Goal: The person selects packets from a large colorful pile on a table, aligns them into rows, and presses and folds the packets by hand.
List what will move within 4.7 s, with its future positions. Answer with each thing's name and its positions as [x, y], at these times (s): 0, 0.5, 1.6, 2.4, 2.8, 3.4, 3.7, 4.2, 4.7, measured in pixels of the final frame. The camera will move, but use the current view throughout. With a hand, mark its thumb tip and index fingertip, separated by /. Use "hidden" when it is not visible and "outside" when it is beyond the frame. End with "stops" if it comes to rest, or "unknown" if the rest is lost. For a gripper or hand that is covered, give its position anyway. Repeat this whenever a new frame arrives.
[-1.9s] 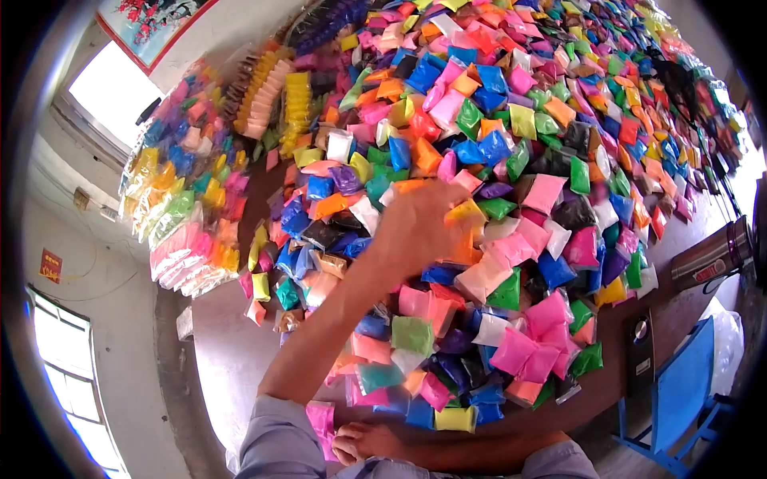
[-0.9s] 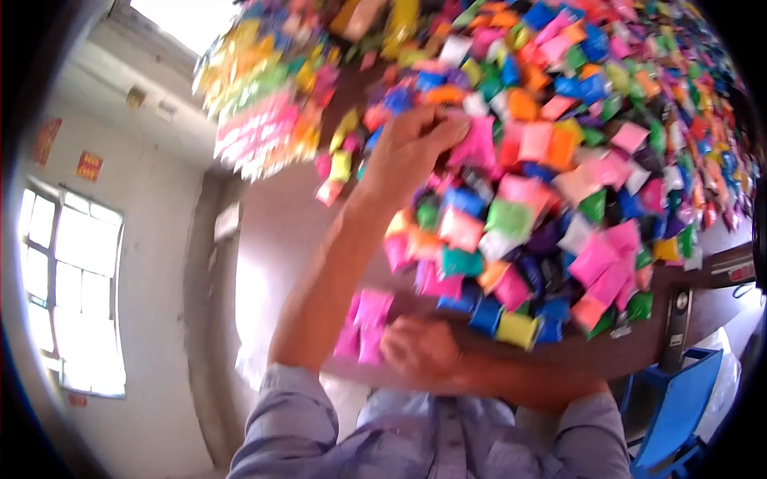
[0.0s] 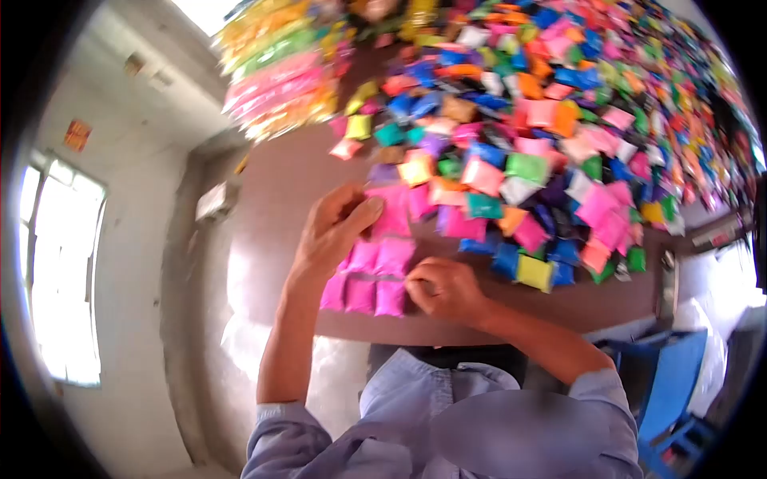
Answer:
pink clay packet: [389, 210] [572, 210] stops
pink clay packet: hidden hidden hidden hidden [519, 62] [533, 95] [536, 123] [553, 175] [536, 165]
left hand: [377, 205]/[379, 206] [573, 205]/[567, 187] [538, 63]/[506, 46] [516, 44]/[510, 38] [523, 57]/[514, 47] [549, 87]/[546, 73] [566, 110]/[561, 100] [584, 164]/[585, 154] [563, 156]/[562, 137]

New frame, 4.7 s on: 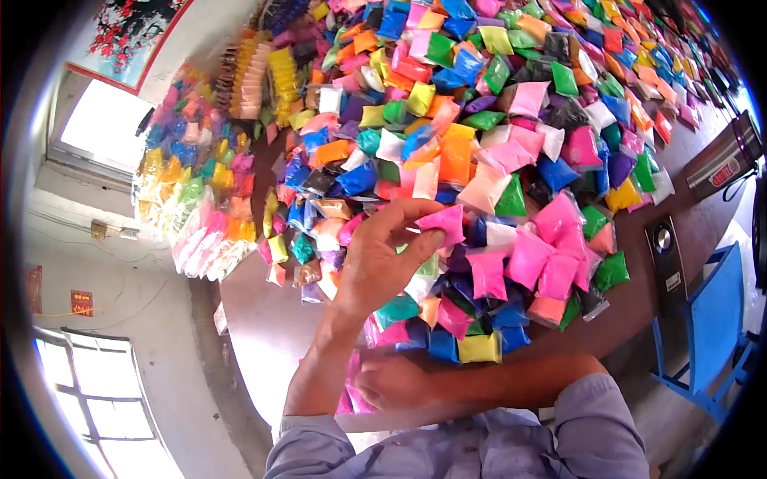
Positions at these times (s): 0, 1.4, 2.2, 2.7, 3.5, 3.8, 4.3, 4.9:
pink clay packet: [443, 224] [407, 182] stops
pink clay packet: hidden [356, 59] [384, 75] [376, 139] [371, 144] [371, 144] [371, 144] hidden
orange clay packet: hidden hidden [394, 91] [400, 132] stops
left hand: [440, 238]/[435, 206] [361, 72]/[349, 63] [376, 99]/[370, 68] [372, 149]/[363, 132] [352, 73]/[343, 67] [366, 85]/[356, 78] [344, 89]/[341, 99] [335, 69]/[336, 74]
right hand: [364, 394]/[366, 388] [370, 390]/[371, 388] [370, 397]/[371, 396] [371, 391]/[370, 394] [375, 403]/[382, 403] [367, 397]/[375, 395] stops

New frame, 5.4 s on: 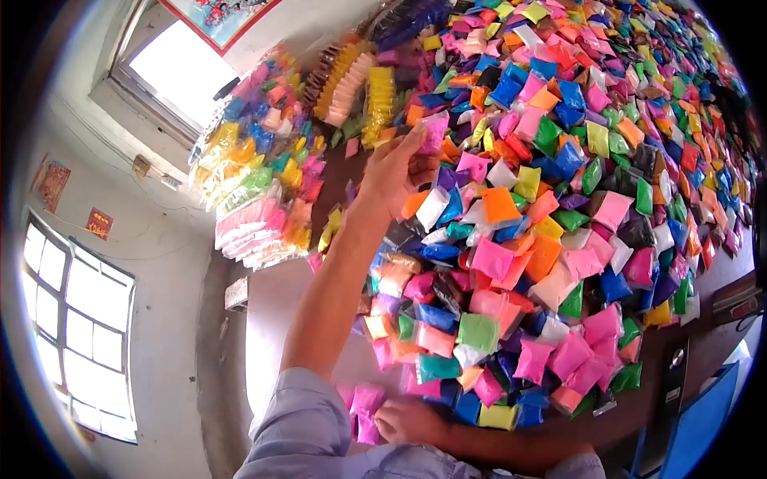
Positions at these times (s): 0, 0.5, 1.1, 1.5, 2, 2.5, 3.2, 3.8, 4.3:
pink clay packet: [433, 132] [367, 256] [407, 448] [406, 453] [407, 461] [409, 462] [411, 459] [411, 454] [412, 451]
left hand: [418, 130]/[425, 139] [354, 258]/[361, 259] [403, 457]/[405, 449] [394, 452]/[402, 450] [397, 448]/[404, 445] [398, 452]/[406, 447] [407, 455]/[408, 456] [407, 458]/[412, 456] [410, 455]/[415, 451]
right hand: [377, 424]/[382, 420] [377, 425]/[380, 423] [419, 444]/[415, 438] [410, 445]/[412, 441] [409, 451]/[411, 447] [413, 454]/[413, 451] [416, 454]/[415, 450] stops

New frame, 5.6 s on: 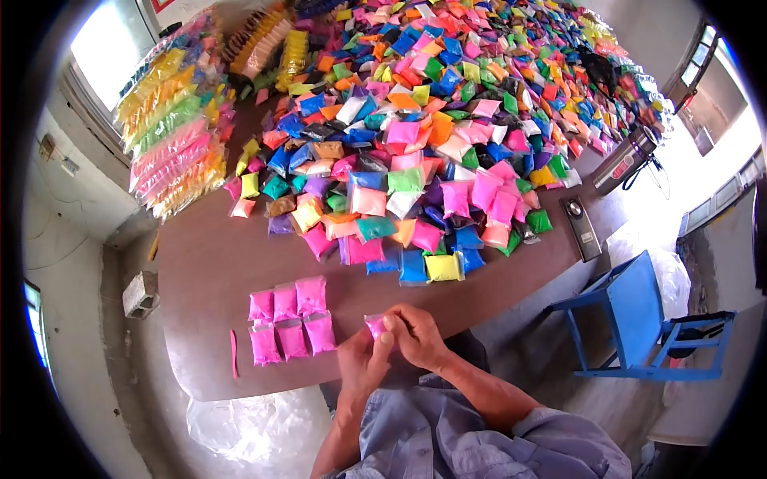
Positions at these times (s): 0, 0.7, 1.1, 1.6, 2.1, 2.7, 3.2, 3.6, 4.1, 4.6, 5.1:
pink clay packet: [379, 327] [380, 328] [376, 328] [379, 344] [380, 342] [377, 340] [379, 336] [381, 333] [377, 330] [376, 326] [380, 338]
left hand: [381, 331]/[386, 332] [382, 332]/[381, 333] [377, 333]/[377, 340] [367, 329]/[365, 343] [371, 330]/[368, 345] [379, 331]/[376, 339] [386, 334]/[383, 335] [386, 334]/[385, 336] [383, 335]/[383, 334] [381, 332]/[381, 335] [373, 329]/[372, 344]

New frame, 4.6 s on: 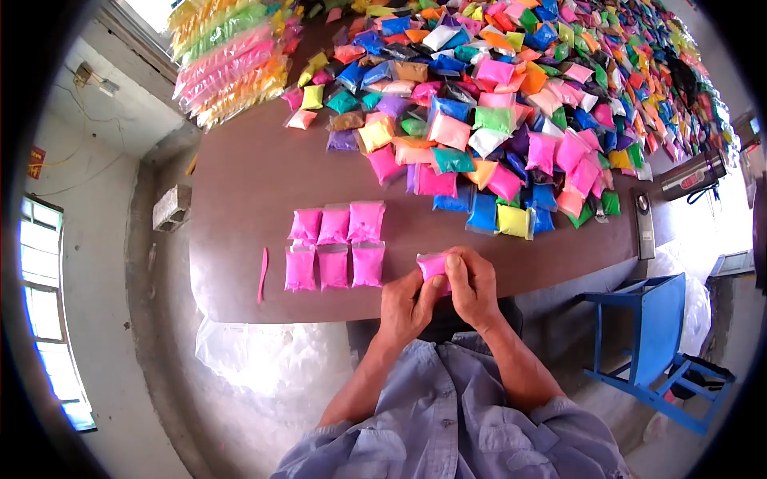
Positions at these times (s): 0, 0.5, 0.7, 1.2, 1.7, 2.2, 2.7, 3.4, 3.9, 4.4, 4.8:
pink clay packet: [434, 269] [434, 283] [435, 283] [439, 284] [441, 282] [440, 267] [450, 276] [451, 280] [443, 287] [446, 283] [447, 278]
left hand: [438, 277]/[435, 281] [428, 272]/[421, 288] [431, 270]/[431, 281] [435, 271]/[434, 282] [446, 280]/[439, 291] [439, 282]/[430, 272] [442, 275]/[440, 270] [447, 288]/[440, 283] [441, 284]/[437, 291] [443, 285]/[439, 279] [424, 295]/[415, 280]
right hand: [449, 257]/[443, 261] [442, 264]/[440, 267] [443, 264]/[443, 264] [449, 264]/[447, 263] [456, 262]/[451, 264] [447, 286]/[456, 267] [464, 271]/[456, 267] [462, 271]/[456, 263] [454, 276]/[448, 270] [455, 272]/[452, 267] [460, 267]/[460, 260]

